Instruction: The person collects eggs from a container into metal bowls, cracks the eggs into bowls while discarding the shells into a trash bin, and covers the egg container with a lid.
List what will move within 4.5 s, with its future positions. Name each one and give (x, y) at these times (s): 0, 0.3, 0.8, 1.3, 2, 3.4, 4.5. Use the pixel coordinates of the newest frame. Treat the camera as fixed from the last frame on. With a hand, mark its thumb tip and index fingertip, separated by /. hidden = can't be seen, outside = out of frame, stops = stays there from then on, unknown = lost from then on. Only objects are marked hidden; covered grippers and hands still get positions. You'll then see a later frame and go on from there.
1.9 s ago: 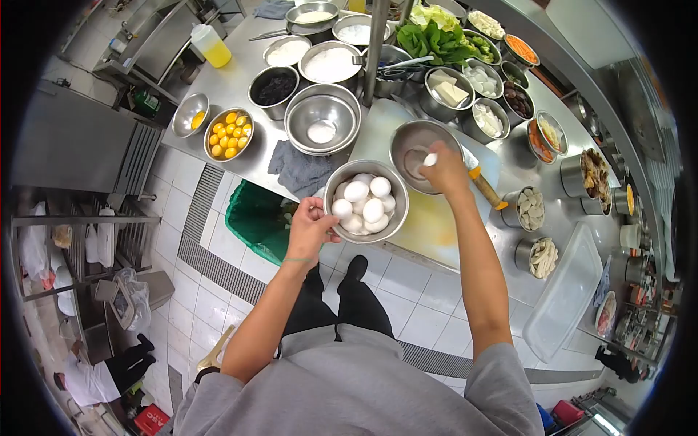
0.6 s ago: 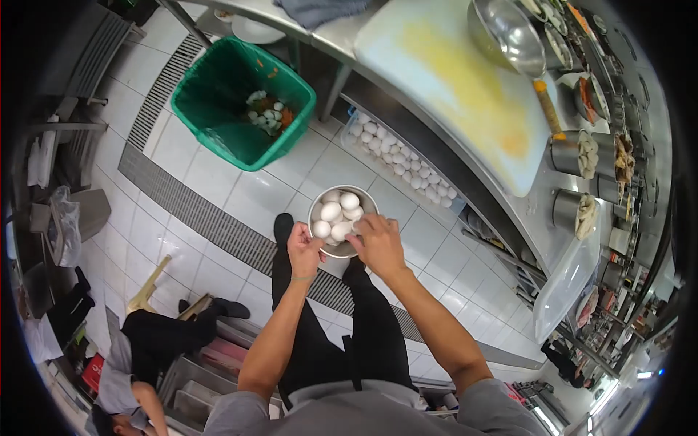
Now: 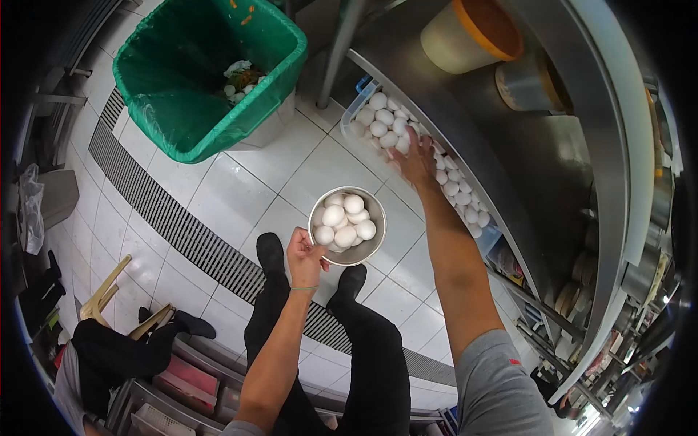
deep steel pot of eggs: (347, 226) (352, 218) (359, 219) (352, 215) (361, 219) (376, 222) (371, 219)
white egg: hidden (419, 143) (361, 214) (357, 222) (373, 213) (391, 217) (390, 212)
white egg: hidden hidden hidden hidden hidden (454, 193) (375, 198)
left hand: (325, 245)/(312, 243) (330, 237)/(318, 232) (337, 236)/(325, 233) (333, 233)/(322, 231) (340, 235)/(328, 232) (358, 235)/(348, 232) (351, 233)/(338, 230)
right hand: (396, 153)/(411, 129) (409, 148)/(419, 132) (358, 225)/(368, 209) (347, 226)/(358, 209) (459, 174)/(477, 175) (462, 181)/(460, 180) (423, 208)/(440, 195)

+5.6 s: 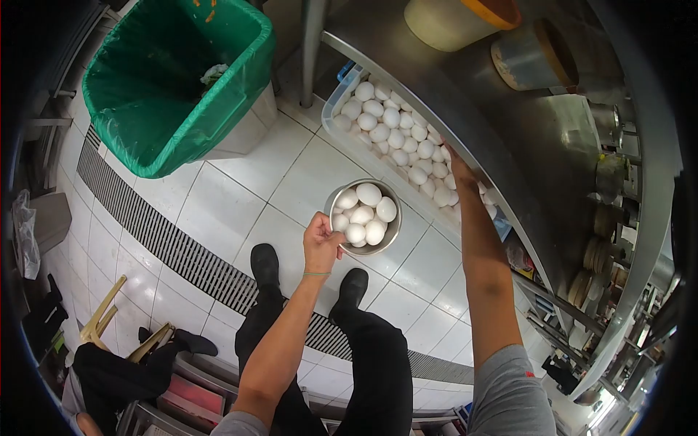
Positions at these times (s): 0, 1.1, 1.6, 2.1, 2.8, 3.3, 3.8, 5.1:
deep steel pot of eggs: (363, 217) (375, 224) (370, 221) (363, 268) (321, 274) (335, 252) (304, 338) hidden
white egg: (369, 194) (383, 203) (378, 199) (374, 248) (322, 240) (336, 215) (282, 328) hidden
white egg: hidden (405, 233) (393, 220) (413, 278) (377, 268) (378, 234) (423, 366) hidden
left hand: (344, 235)/(329, 231) (357, 240)/(342, 239) (350, 241)/(336, 237) (330, 305)/(306, 302) (261, 322)/(230, 310) (293, 279)/(271, 270) outside/(151, 420) unknown
right hand: (476, 145)/(463, 129) (387, 236)/(401, 217) (370, 223)/(392, 202) (384, 302)/(412, 274) (463, 227)/(473, 210) (414, 186)/(416, 157) (491, 290)/(513, 252) unknown

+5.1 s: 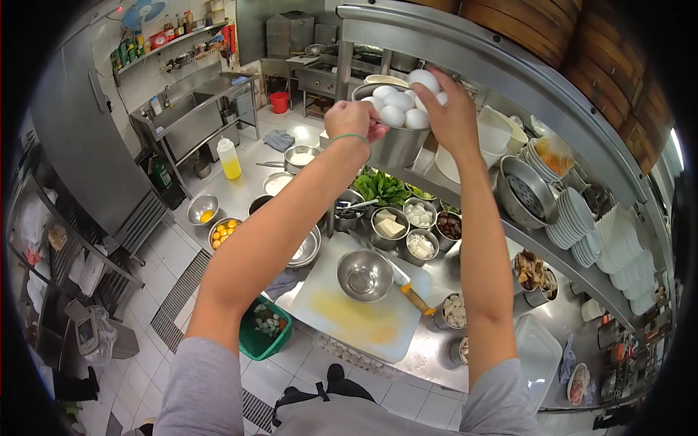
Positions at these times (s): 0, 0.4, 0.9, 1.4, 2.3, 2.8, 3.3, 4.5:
empty steel mixing bowl: (365, 275) (365, 275) (365, 275) (365, 275) (365, 275) (339, 283) (251, 279) hidden
white egg: (423, 82) (388, 73) hidden hidden hidden hidden hidden hidden
left hand: (372, 110)/(367, 107) (374, 97)/(367, 98) (392, 63)/(372, 57) (395, 56)/(390, 60) (306, 270)/(305, 267) (316, 294)/(309, 291) (236, 298)/(230, 296) (273, 289)/(272, 284)
right hand: (420, 85)/(434, 70) (385, 79)/(381, 63) (391, 82)/(381, 71) (391, 82)/(385, 72) (424, 352)/(422, 333) (378, 314)/(381, 307) (307, 249)/(318, 249) (393, 388)/(395, 388)

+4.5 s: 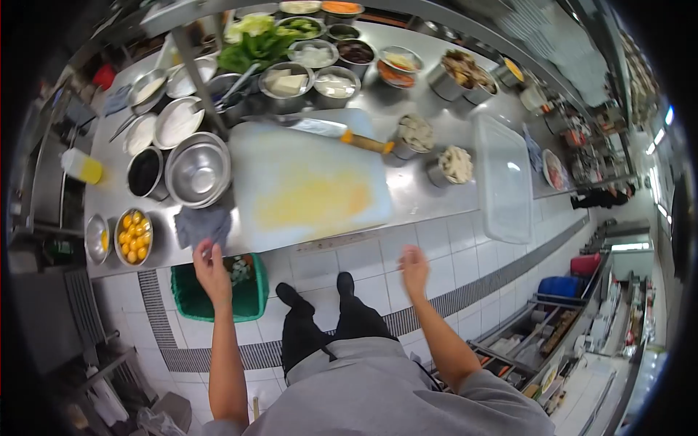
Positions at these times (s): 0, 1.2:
clear plastic lid: (504, 180) (415, 298)
left hand: (214, 247)/(208, 242) (355, 303)/(342, 296)
right hand: (406, 249)/(406, 248) (457, 318)/(458, 318)

